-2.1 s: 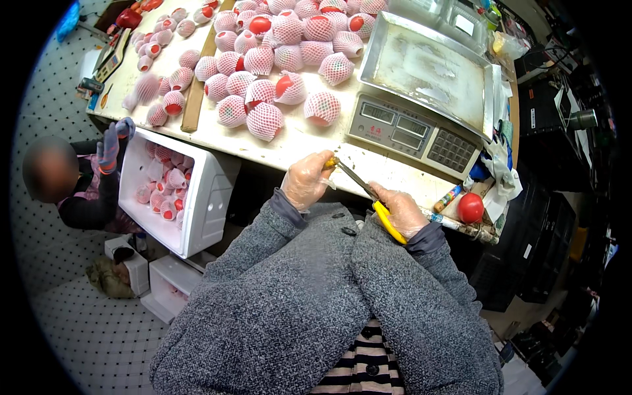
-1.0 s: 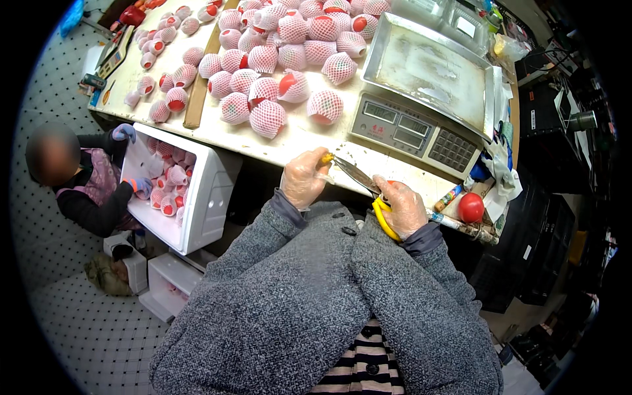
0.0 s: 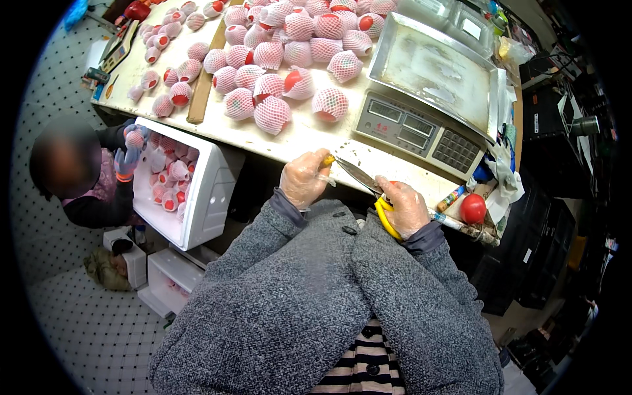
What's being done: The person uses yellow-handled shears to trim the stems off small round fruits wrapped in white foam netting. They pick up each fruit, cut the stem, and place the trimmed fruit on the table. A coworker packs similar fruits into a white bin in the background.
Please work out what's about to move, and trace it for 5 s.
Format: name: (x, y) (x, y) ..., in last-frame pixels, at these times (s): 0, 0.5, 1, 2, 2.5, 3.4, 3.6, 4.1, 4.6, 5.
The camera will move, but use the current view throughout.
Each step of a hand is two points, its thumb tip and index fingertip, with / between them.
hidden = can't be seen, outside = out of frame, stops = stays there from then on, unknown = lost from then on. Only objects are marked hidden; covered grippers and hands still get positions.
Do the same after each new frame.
scissors with yellow and orange handles: (381, 195) (381, 197) (380, 195) (381, 189) (374, 182) (372, 185) (372, 186) (371, 189) (362, 167) (378, 159)
small yellow-brown fruit: (328, 160) (327, 163) (324, 161) (316, 151) (322, 153) (322, 154) (323, 156) (326, 159) (349, 168) (350, 161)
left hand: (324, 167)/(326, 151) (324, 170)/(328, 153) (326, 167)/(327, 150) (323, 159)/(321, 141) (316, 153)/(331, 150) (320, 161)/(328, 155) (323, 163)/(329, 155) (325, 163)/(331, 157) (342, 171)/(348, 173) (343, 159)/(353, 152)
right hand: (383, 202)/(379, 177) (382, 203)/(378, 181) (380, 202)/(377, 179) (383, 199)/(378, 176) (377, 192)/(372, 166) (375, 193)/(368, 171) (374, 194)/(366, 172) (378, 195)/(367, 168) (348, 183)/(350, 146) (360, 173)/(366, 147)

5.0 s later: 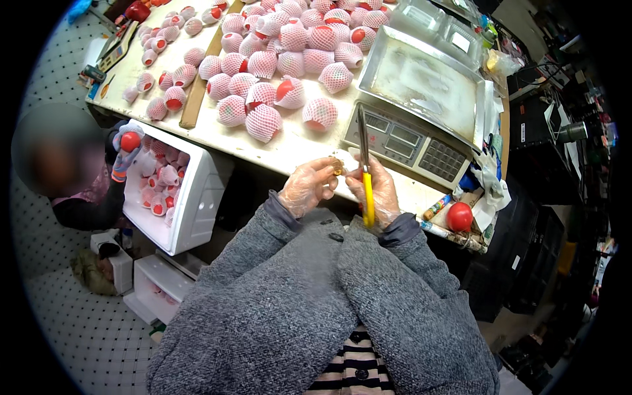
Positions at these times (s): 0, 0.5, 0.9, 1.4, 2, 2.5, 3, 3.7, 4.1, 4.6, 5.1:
scissors with yellow and orange handles: (365, 168) (367, 191) (368, 193) (367, 198) stops
small yellow-brown fruit: (338, 169) (323, 164) (321, 169) (322, 167) (322, 165) (319, 166) (321, 171) (325, 171) stops
left hand: (331, 167)/(341, 161) (318, 162)/(331, 155) (322, 172)/(330, 163) (322, 169)/(330, 163) (319, 168)/(328, 166) (318, 167)/(325, 164) (322, 175)/(328, 169) (329, 179)/(333, 167) stops
right hand: (347, 181)/(354, 157) (366, 201)/(366, 175) (370, 203)/(365, 179) (369, 205)/(363, 182) (367, 208)/(362, 185) (363, 208)/(359, 185) (362, 214)/(356, 194) (370, 215)/(362, 194) (371, 206)/(366, 184) (368, 216)/(363, 193) (368, 215)/(364, 196)

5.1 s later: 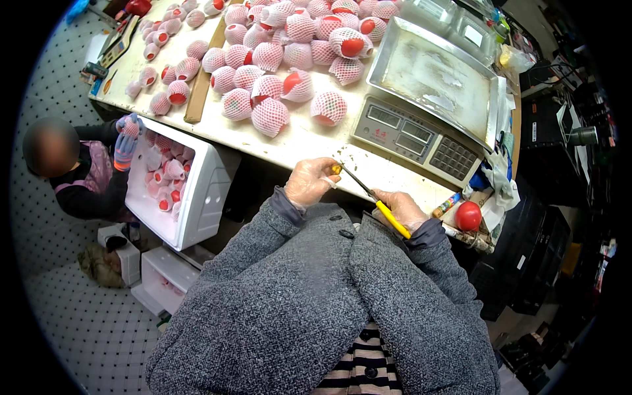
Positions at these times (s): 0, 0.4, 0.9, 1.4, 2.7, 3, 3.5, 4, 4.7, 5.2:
left hand: (336, 179)/(338, 166) (340, 174)/(339, 160) (334, 170)/(340, 161) (331, 174)/(337, 164) (329, 169)/(335, 173) (330, 168)/(336, 174) (330, 166)/(338, 173) (331, 168)/(338, 175) (333, 168)/(339, 175) (337, 170)/(341, 175)
right hand: (376, 213)/(373, 193) (377, 200)/(371, 182) (376, 201)/(371, 180) (376, 202)/(370, 184) (372, 214)/(365, 188) (373, 208)/(367, 185) (375, 203)/(370, 185) (379, 206)/(372, 185) stops

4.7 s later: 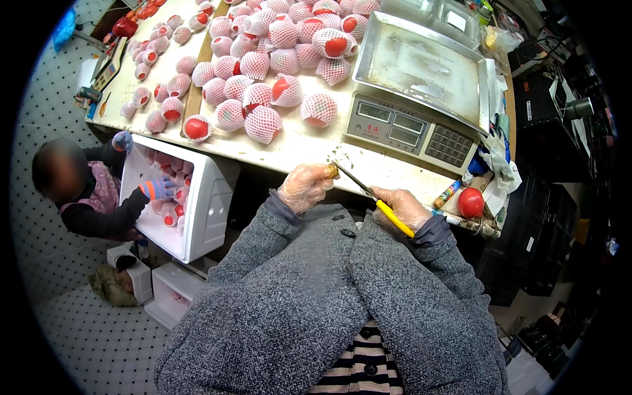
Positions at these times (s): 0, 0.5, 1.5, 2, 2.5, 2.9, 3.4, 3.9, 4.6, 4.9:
right hand: (378, 205)/(368, 187) (379, 205)/(369, 186) (381, 205)/(372, 184) (382, 208)/(373, 187) (379, 211)/(371, 189) (377, 205)/(369, 192) (375, 208)/(369, 190) (374, 206)/(367, 189) (374, 215)/(369, 197) (374, 214)/(372, 207)

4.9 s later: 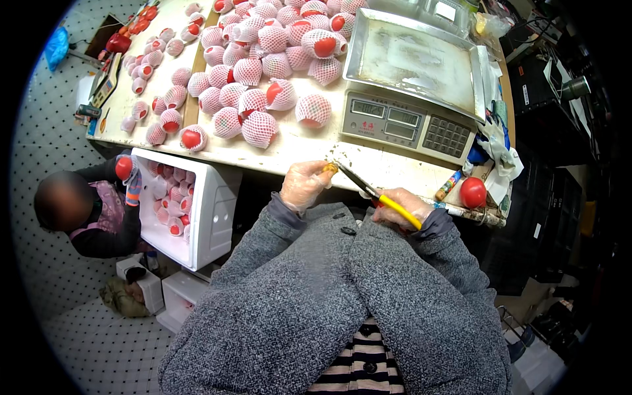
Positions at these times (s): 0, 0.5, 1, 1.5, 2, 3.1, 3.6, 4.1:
scissors with yellow and orange handles: (379, 197) (376, 198) (377, 196) (390, 184) (393, 169) (403, 171) stops
small yellow-brown fruit: (331, 168) (329, 165) (330, 163) (328, 156) (337, 158) (322, 151) (317, 142) (324, 125)
left hand: (332, 173)/(337, 168) (332, 170)/(335, 165) (333, 170)/(334, 161) (329, 162)/(331, 153) (334, 147)/(338, 164) (314, 138)/(329, 155) (313, 140)/(322, 152) (320, 123)/(328, 134)
right hand: (375, 210)/(372, 204) (375, 210)/(368, 188) (376, 204)/(370, 192) (392, 191)/(391, 178) (395, 177)/(400, 163) (318, 154)/(315, 143) (316, 145)/(315, 134) (329, 126)/(324, 121)

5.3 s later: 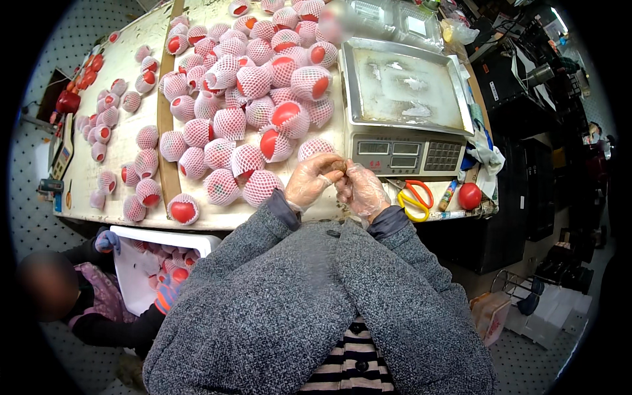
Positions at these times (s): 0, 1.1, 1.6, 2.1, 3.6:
small yellow-brown fruit: (345, 167) (338, 182) (343, 185) (345, 188) (334, 178)
left hand: (339, 174)/(343, 160) (339, 190)/(342, 179) (340, 197)/(345, 186) (341, 198)/(347, 186) (327, 175)/(338, 173)
right hand: (350, 162)/(338, 170) (345, 185)/(340, 182) (350, 184)/(346, 184) (351, 183)/(348, 185) (334, 183)/(337, 173)

